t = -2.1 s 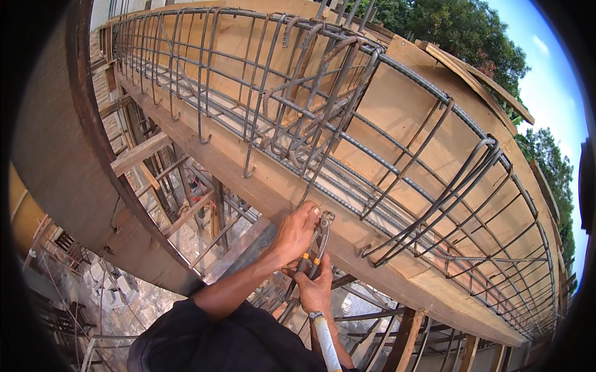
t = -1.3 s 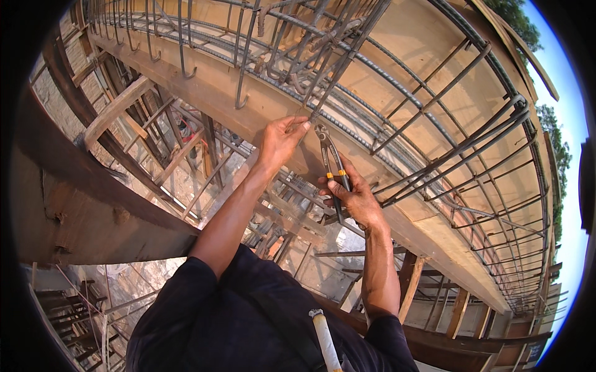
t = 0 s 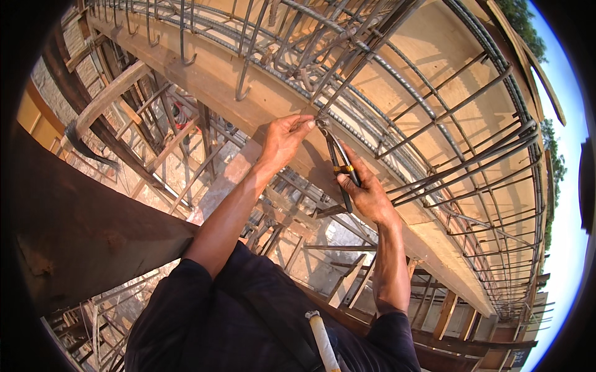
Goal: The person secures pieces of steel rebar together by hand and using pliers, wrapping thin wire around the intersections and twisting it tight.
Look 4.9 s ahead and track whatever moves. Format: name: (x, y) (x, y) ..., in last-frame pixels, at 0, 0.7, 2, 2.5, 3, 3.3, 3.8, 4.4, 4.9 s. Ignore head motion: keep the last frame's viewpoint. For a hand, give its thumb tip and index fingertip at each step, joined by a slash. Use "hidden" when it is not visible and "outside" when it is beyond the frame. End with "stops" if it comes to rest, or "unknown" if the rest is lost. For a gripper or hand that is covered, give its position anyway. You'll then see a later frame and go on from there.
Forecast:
pliers with black and yellow handles: (338, 160) (341, 158) (331, 161) (331, 162) (333, 161) (327, 165) (328, 167) (326, 166) (322, 164)
left hand: (312, 125)/(312, 118) (310, 124)/(312, 119) (346, 143)/(342, 163) (346, 146)/(342, 163) (354, 146)/(340, 166) (350, 153)/(331, 169) (339, 147)/(339, 165) (343, 142)/(333, 160) (340, 143)/(330, 161)
right hand: (338, 178)/(342, 148) (348, 169)/(347, 144) (325, 172)/(321, 179) (323, 203)/(347, 173) (326, 200)/(326, 196) (318, 202)/(316, 197) (328, 204)/(314, 189) (326, 202)/(309, 190) (318, 202)/(305, 187)

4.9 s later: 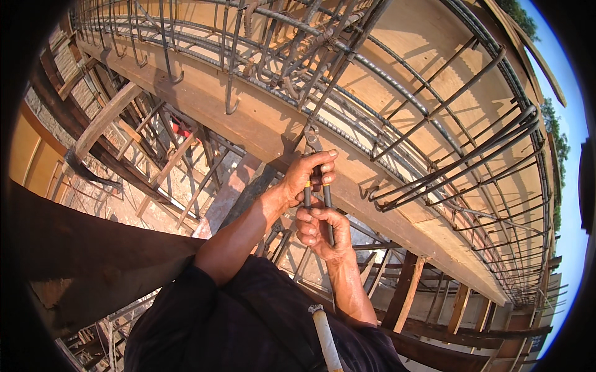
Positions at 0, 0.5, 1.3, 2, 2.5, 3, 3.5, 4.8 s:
pliers with black and yellow handles: (317, 172) (330, 169) (326, 174) (323, 176) (327, 174) (326, 172) (342, 207) (394, 241)
left hand: (333, 148)/(325, 167) (341, 145)/(342, 158) (335, 148)/(335, 163) (337, 153)/(328, 178) (333, 147)/(325, 171) (307, 147)/(292, 132) (297, 143)/(293, 144) (303, 183)/(302, 177)
right hand: (315, 210)/(301, 196) (324, 215)/(349, 189) (324, 212)/(341, 193) (314, 205)/(323, 200) (331, 202)/(322, 208) (327, 201)/(323, 191) (344, 237)/(335, 219) (380, 261)/(381, 246)

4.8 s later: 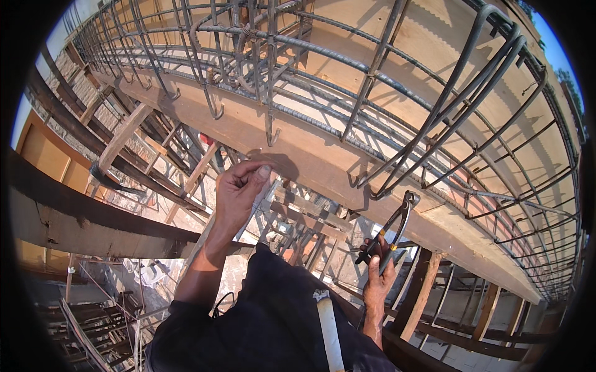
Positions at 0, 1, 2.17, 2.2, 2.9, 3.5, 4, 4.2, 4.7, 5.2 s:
pliers with black and yellow handles: (392, 232) (405, 240) (398, 229) (398, 229) (392, 230) (391, 231) (390, 234) (388, 223) (386, 234) (384, 229)
cigarette: (329, 333) (359, 216) (360, 202) (360, 202) (356, 207) (357, 205) (379, 210) (380, 247) (387, 275) outside
thin tie wire: hidden hidden hidden hidden hidden hidden (291, 210) (249, 239) (222, 275) (208, 163)
left hand: (264, 171)/(269, 166) (327, 230)/(348, 215) (339, 216)/(358, 204) (339, 216)/(358, 204) (335, 218)/(353, 208) (339, 217)/(355, 210) (309, 237)/(363, 219) (258, 274)/(350, 269) (233, 323)/(326, 320) (227, 175)/(284, 183)
right hand: (374, 255)/(379, 239) (390, 259)/(394, 244) (388, 246)/(394, 229) (388, 246)/(393, 230) (383, 247)/(384, 232) (380, 248)/(381, 233) (377, 248)/(380, 234) (378, 248)/(378, 236) stops

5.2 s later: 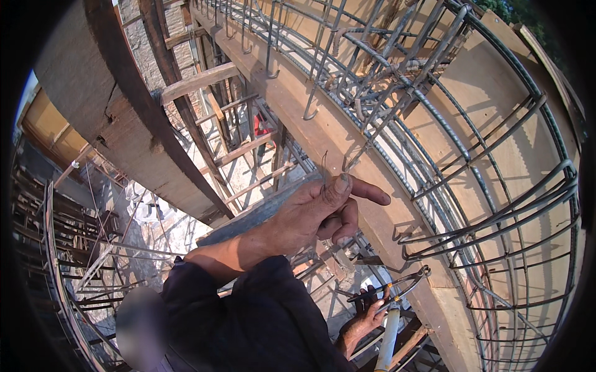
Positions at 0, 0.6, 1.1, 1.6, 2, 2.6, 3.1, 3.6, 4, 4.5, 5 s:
pliers with black and yellow handles: (398, 288) (403, 288) (431, 327) (437, 335) (445, 339) (447, 331) (442, 331) (441, 325) (448, 329) (464, 344) (464, 344)
thin tie wire: (325, 167) (301, 127) (360, 156) (368, 177) (363, 168) (372, 178) (353, 152) (356, 150) (354, 150) (355, 92) (412, 68)
left hand: (348, 191)/(376, 219) (327, 143)/(316, 128) (367, 165)/(362, 153) (377, 186)/(373, 185) (374, 177)/(371, 177) (378, 187)/(378, 184) (363, 165)/(359, 152) (363, 160)/(360, 153) (363, 156)/(359, 151) (364, 100)/(358, 81) (421, 80)/(409, 65)
right hand: (382, 301)/(387, 289) (381, 302)/(385, 291) (394, 327)/(404, 323) (416, 344)/(425, 345) (422, 345)/(429, 347) (443, 323)/(443, 335) (440, 323)/(448, 340) (440, 322)/(447, 336) (445, 317)/(456, 326) (450, 317)/(460, 320) (494, 243)/(518, 242)

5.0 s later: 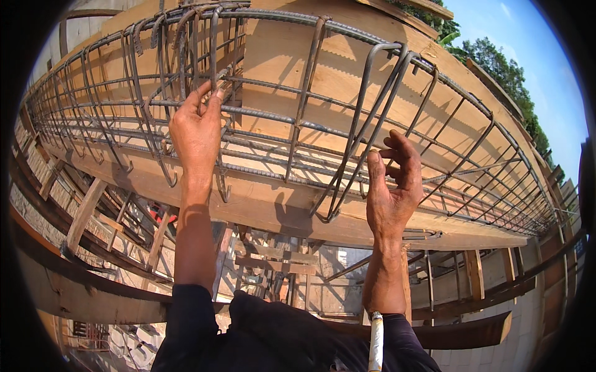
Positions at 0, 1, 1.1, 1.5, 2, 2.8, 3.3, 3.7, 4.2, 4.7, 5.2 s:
hooked rebar stirrup: (374, 135) (447, 150) (462, 150) (467, 160) (482, 170) (471, 169) (473, 166) (473, 171) (470, 171) (485, 169) (485, 169)
hooked rebar stirrup: (352, 130) (379, 137) (382, 127) (361, 114) (331, 121) (331, 112) (340, 122) (335, 105) (339, 95) (320, 124) (319, 114)
hooked rebar stirrup: (364, 130) (364, 130) (364, 130) (364, 130) (364, 130) (364, 130) (364, 130) (364, 130) (364, 130) (364, 130) (379, 135)
thin tie wire: (210, 90) (369, 149) (368, 140) (342, 124) (303, 129) (318, 120) (329, 120) (322, 111) (329, 89) (315, 108) (305, 113)
left hand: (221, 95)/(208, 89) (378, 154)/(372, 145) (381, 146)/(375, 141) (357, 126)/(349, 126) (319, 137)/(315, 133) (328, 124)/(321, 116) (338, 132)/(329, 122) (332, 119)/(327, 109) (336, 97)/(330, 94) (325, 118)/(315, 110) (318, 116)/(309, 111)
right hand: (372, 158)/(395, 138) (441, 138)/(441, 136) (455, 139)/(454, 138) (464, 145)/(464, 144) (485, 156)/(484, 154) (472, 159)/(478, 161) (469, 164)/(474, 163) (468, 168)/(476, 166) (465, 166)/(476, 164) (377, 160)/(390, 149) (374, 141)/(383, 131)

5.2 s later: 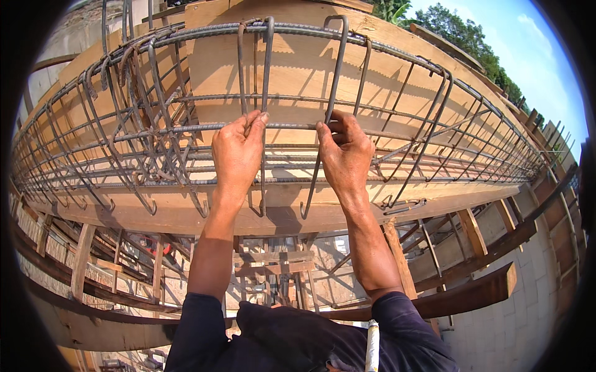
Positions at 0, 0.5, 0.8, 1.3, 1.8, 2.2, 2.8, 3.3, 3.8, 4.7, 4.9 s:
hooked rebar stirrup: (264, 113) (274, 109) (279, 109) (278, 114) (284, 118) (285, 128) (292, 136) (294, 138) (290, 135) stops
hooked rebar stirrup: (327, 119) (403, 118) (400, 124) (399, 134) (388, 134) stops
thin tie wire: (253, 116) (265, 117) (270, 115) (269, 118) (273, 124) (277, 144) (282, 155) (286, 153) (280, 154) (278, 152) (278, 147)
left hand: (265, 116)/(257, 112) (274, 116)/(267, 114) (281, 114)/(274, 111) (279, 119)/(272, 116) (284, 124)/(278, 118) (289, 140)/(279, 125) (291, 154)/(285, 151) (294, 153)/(288, 149) (290, 153)/(283, 150) stops
right hand: (326, 126)/(333, 115) (400, 117)/(408, 110) (398, 124)/(405, 118) (395, 138)/(403, 133) (312, 47)/(322, 23) (257, 54)/outside (270, 23)/(169, 25) (292, 35)/(178, 33) (282, 34)/(164, 30) (296, 36)/(178, 36) (286, 29)/(190, 7)

